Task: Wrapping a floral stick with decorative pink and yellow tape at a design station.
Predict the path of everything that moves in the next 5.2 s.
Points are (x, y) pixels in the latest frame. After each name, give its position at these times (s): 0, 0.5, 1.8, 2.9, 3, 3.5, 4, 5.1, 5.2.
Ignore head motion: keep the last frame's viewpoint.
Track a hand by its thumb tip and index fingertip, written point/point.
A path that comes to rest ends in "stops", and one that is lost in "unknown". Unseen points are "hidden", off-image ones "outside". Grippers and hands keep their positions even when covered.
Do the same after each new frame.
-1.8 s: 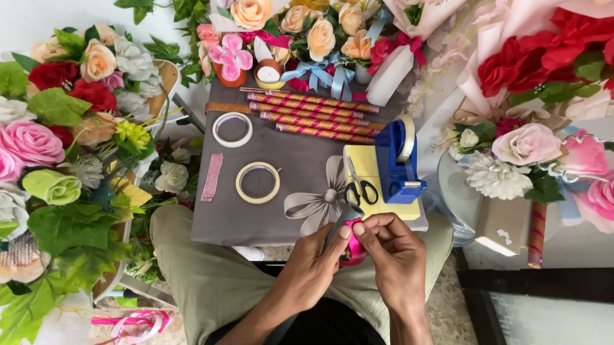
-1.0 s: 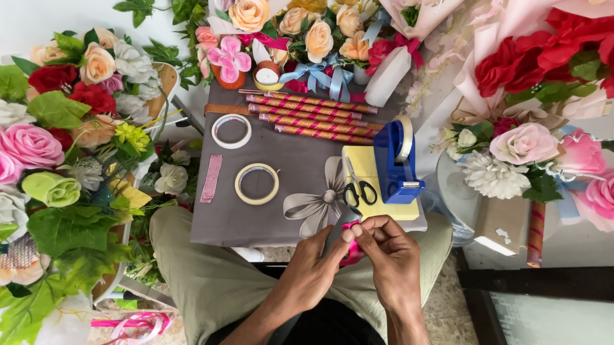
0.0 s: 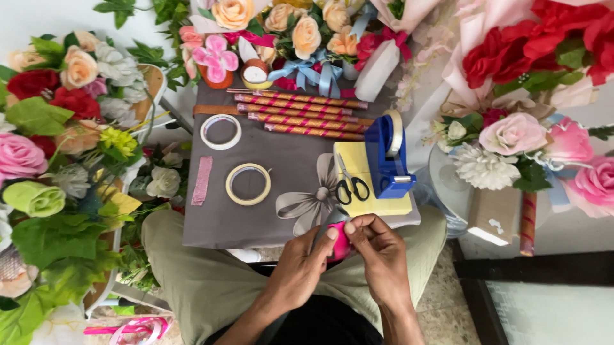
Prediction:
grey stick: (319, 243) (308, 246) (323, 249) (318, 250) (318, 250) (318, 251) (318, 249) (290, 274) (291, 272)
pink satin ribbon: (339, 241) (330, 243) (345, 252) (341, 252) (341, 252) (342, 251) (341, 247) (330, 231) (330, 229)
left hand: (334, 231)/(334, 254) (326, 236)/(319, 266) (344, 245)/(334, 267) (342, 244)/(326, 271) (341, 243)/(328, 270) (340, 247)/(320, 265) (338, 245)/(321, 260) (328, 211)/(316, 251) (325, 210)/(317, 247)
right hand: (348, 226)/(349, 230) (392, 217)/(388, 221) (357, 236)/(344, 228) (344, 244)/(347, 238) (341, 247)/(347, 238) (346, 236)/(342, 229) (343, 231)/(341, 230) (333, 232)/(335, 243) (331, 231)/(331, 241)

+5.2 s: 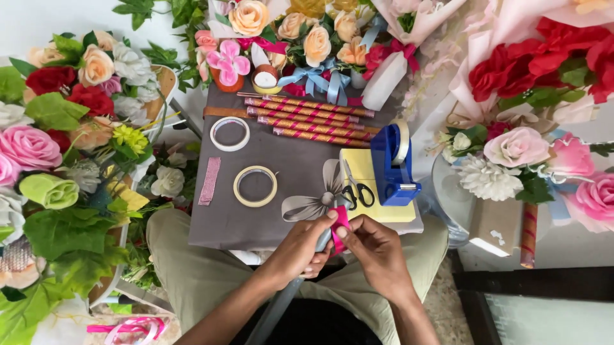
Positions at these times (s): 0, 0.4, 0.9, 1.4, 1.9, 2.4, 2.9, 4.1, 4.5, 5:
grey stick: (300, 271) (301, 270) (303, 270) (311, 271) (319, 267) (312, 263) stops
pink satin ribbon: (340, 230) (338, 235) (342, 238) (351, 244) (352, 242) (344, 234) (342, 233) (343, 238) (338, 236) (340, 240)
left hand: (336, 212)/(326, 247) (329, 199)/(322, 245) (329, 200)/(322, 244) (338, 207)/(332, 254) (339, 210)/(346, 263) (330, 204)/(324, 254) (327, 201)/(317, 253) (330, 203)/(327, 257) (320, 199)/(316, 251) (317, 205)/(315, 255)
right hand: (340, 232)/(341, 242) (337, 228)/(339, 241) (334, 227)/(339, 237) (344, 233)/(333, 229) (347, 226)/(341, 226) (341, 231)/(341, 239) (338, 228)/(341, 239) (337, 232)/(330, 227) (337, 230)/(335, 240) (334, 229)/(338, 241)

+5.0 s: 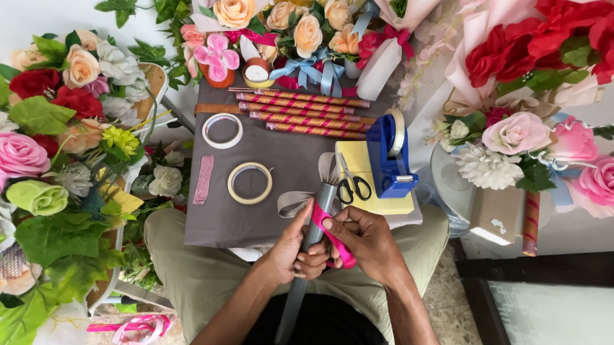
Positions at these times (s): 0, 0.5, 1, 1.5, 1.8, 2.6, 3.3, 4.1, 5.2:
left hand: (309, 201)/(309, 251) (315, 200)/(314, 252) (318, 202)/(324, 252) (310, 198)/(315, 245) (307, 200)/(315, 246) (311, 204)/(313, 252) (327, 208)/(328, 258) (316, 194)/(316, 244) (317, 202)/(315, 252)
right hand: (326, 225)/(330, 236) (327, 226)/(319, 230) (324, 221)/(319, 227) (325, 223)/(329, 237) (325, 223)/(329, 238) (325, 228)/(329, 237) (334, 227)/(327, 225) (329, 224)/(332, 238) (330, 228)/(331, 224)

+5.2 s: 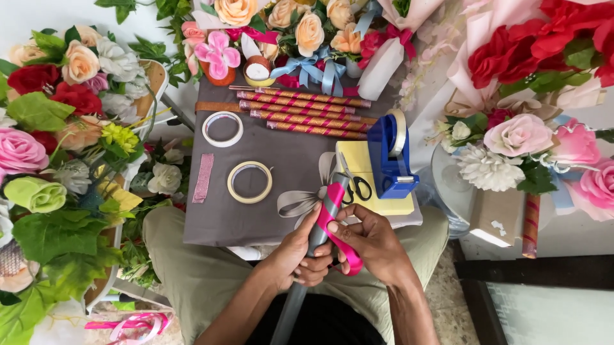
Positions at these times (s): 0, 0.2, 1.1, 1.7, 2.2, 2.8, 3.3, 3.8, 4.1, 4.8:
grey stick: (310, 258) (310, 259) (310, 252) (314, 254) (317, 253) (317, 247) (313, 245) (315, 250) (319, 247) (320, 236)
pink satin ribbon: (333, 228) (333, 229) (333, 224) (334, 225) (336, 223) (337, 220) (332, 217) (332, 221) (336, 219) (337, 215)
left hand: (318, 202)/(315, 252) (320, 206)/(318, 255) (320, 198)/(317, 246) (322, 199)/(318, 250) (325, 201)/(333, 256) (328, 203)/(324, 250) (320, 196)/(319, 246) (319, 204)/(315, 253) (325, 200)/(333, 256) (327, 200)/(325, 247)
right hand: (331, 229)/(331, 225) (332, 232)/(323, 226) (333, 226)/(333, 237) (335, 225)/(338, 236) (337, 225)/(329, 223) (335, 222)/(332, 224) (335, 222)/(336, 232) (332, 226)/(327, 212) (337, 225)/(329, 220) (337, 218)/(332, 217)

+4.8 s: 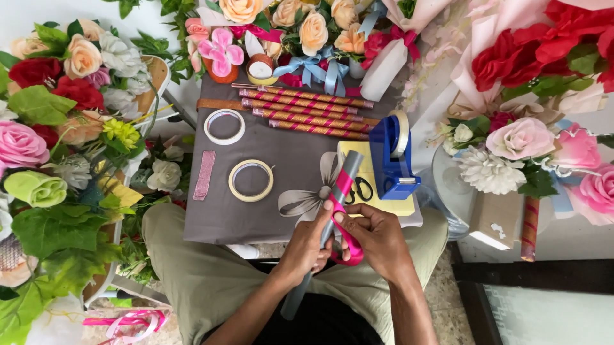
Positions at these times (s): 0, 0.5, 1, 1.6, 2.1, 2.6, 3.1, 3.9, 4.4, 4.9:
grey stick: (321, 236) (317, 233) (321, 239) (330, 228) (319, 223) (319, 229) stops
left hand: (329, 200)/(326, 247) (319, 190)/(322, 242) (323, 199)/(319, 249) (334, 203)/(331, 249) (319, 191)/(317, 238) (319, 190)/(316, 241) (321, 199)/(315, 249) (328, 202)/(331, 249) (321, 194)/(318, 240) (320, 198)/(317, 245)
right hand: (338, 218)/(333, 217) (336, 217)/(335, 228) (336, 224)/(332, 212) (340, 216)/(336, 221) (336, 220)/(340, 235) (336, 219)/(340, 232) (335, 224)/(331, 214) (337, 225)/(328, 218) (335, 225)/(334, 236) (333, 225)/(334, 236)

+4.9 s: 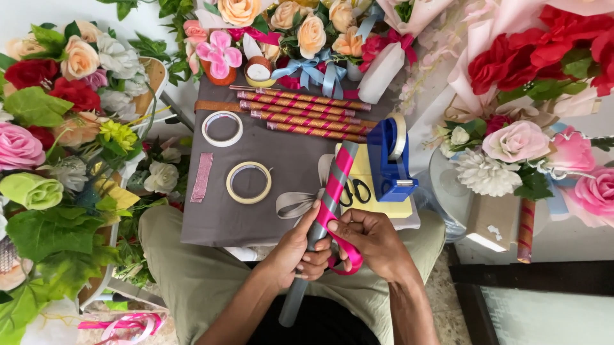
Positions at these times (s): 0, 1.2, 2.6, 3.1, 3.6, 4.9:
grey stick: (319, 233) (328, 228) (328, 229) (333, 221) (322, 214) (338, 211)
pink satin ribbon: (329, 217) (338, 210) (335, 215) (339, 208) (329, 211) (341, 207)
left hand: (318, 200)/(314, 247) (332, 207)/(327, 249) (323, 205)/(331, 257) (332, 209)/(330, 253) (317, 194)/(315, 243) (332, 207)/(333, 254)
right hand: (331, 227)/(332, 238) (335, 225)/(327, 220) (335, 231)/(326, 226) (336, 225)/(328, 224) (332, 225)/(335, 237) (338, 222)/(331, 216)

